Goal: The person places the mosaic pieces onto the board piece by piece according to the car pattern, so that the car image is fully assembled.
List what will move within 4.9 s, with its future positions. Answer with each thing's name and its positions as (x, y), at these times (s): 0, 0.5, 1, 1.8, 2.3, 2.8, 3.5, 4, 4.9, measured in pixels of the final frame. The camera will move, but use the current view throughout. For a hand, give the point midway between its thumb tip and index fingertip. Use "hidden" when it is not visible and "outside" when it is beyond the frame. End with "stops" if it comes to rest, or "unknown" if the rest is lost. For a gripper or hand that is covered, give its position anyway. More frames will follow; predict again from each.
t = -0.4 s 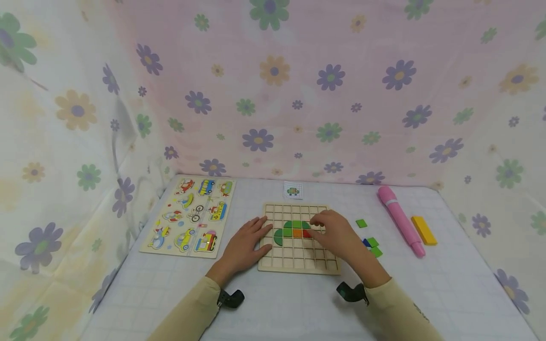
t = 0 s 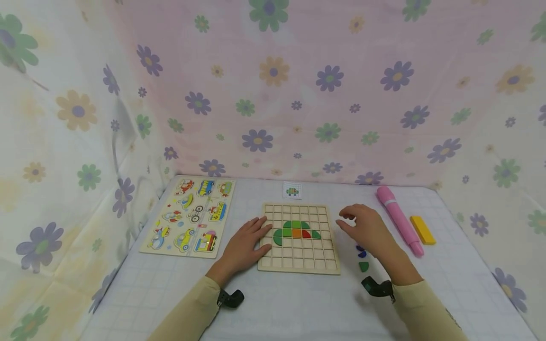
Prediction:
light green square tile: (360, 223) (360, 223) (360, 223) (359, 224) (354, 221) (346, 219) (330, 221) (318, 226) (291, 237)
right hand: (344, 221) (365, 215) (366, 222) (365, 226) (360, 223) (353, 221) (337, 224) (324, 229) (296, 241)

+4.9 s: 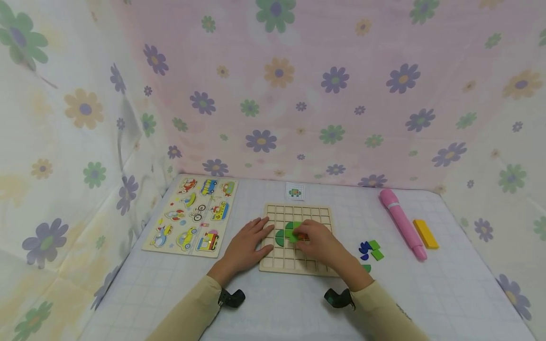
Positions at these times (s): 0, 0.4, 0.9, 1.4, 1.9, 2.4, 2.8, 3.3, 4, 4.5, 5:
right hand: (298, 242) (295, 244) (294, 244) (294, 244) (318, 237) (346, 234) (371, 234) (386, 239) (380, 245) (379, 245) (377, 240)

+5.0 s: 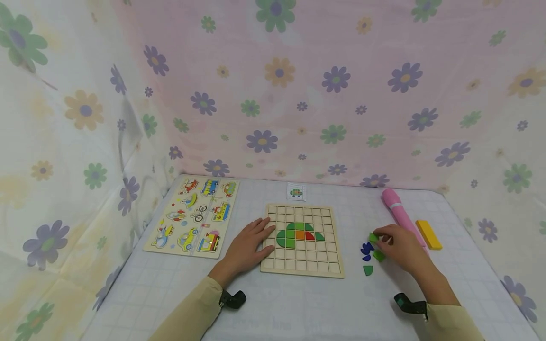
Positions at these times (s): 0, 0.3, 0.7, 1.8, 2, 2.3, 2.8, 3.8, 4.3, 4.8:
light green square tile: (374, 238) (367, 234) (358, 230) (335, 230) (332, 230) (327, 230) (320, 232) (302, 243) stops
right hand: (379, 241) (373, 237) (365, 235) (341, 233) (337, 233) (334, 233) (325, 235) (307, 246) stops

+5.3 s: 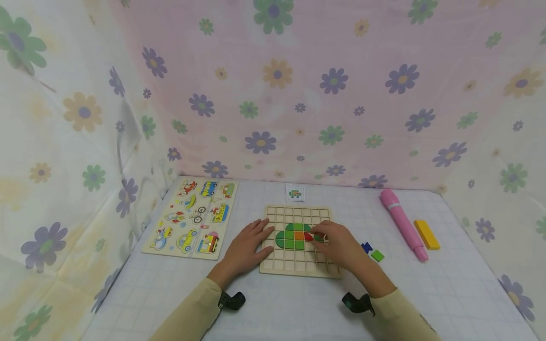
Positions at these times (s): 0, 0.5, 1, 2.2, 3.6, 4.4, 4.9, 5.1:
light green square tile: (378, 256) (378, 256) (378, 256) (377, 255) (381, 251) (370, 241) (358, 237) (352, 237)
right hand: (316, 241) (342, 236) (365, 235) (385, 256) (387, 254) (375, 245) (364, 242) (358, 241)

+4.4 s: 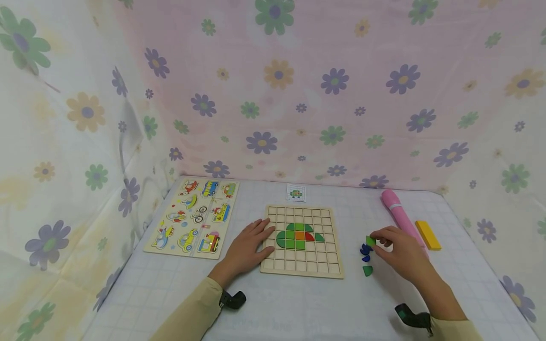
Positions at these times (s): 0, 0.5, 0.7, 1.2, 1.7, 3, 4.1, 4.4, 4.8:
light green square tile: (370, 241) (359, 237) (353, 236) (339, 235) (328, 237) (311, 243) stops
right hand: (376, 245) (364, 242) (358, 241) (345, 239) (334, 240) (316, 246) (316, 247) (324, 242) (342, 242)

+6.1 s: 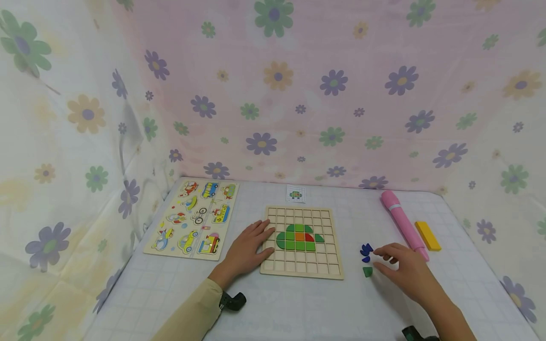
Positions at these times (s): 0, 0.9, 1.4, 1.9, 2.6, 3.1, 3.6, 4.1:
dark green quarter-circle tile: (368, 272) (367, 272) (367, 274) (363, 272) (348, 254) (335, 248) (324, 247) (320, 245)
right hand: (378, 262) (372, 276) (371, 277) (368, 276) (353, 258) (339, 251) (328, 250) (325, 250)

